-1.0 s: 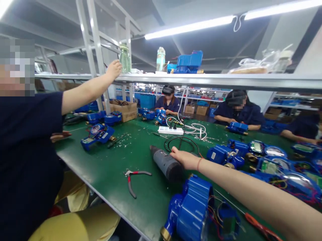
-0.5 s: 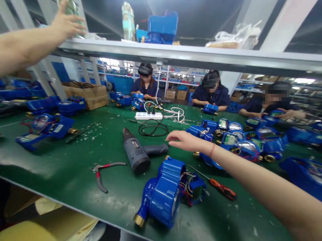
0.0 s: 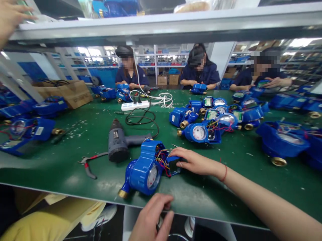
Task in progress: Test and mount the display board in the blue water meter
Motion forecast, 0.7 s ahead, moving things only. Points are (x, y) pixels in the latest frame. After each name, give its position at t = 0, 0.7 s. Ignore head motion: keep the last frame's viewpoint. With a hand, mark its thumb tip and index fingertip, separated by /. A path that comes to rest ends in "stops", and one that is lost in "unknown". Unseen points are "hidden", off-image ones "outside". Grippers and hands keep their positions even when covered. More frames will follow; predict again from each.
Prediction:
LCD display board in blue holder: (173, 165) (177, 171)
left hand: (171, 209)/(173, 201) (188, 183)/(169, 155)
right hand: (178, 166)/(168, 159) (189, 160)/(183, 153)

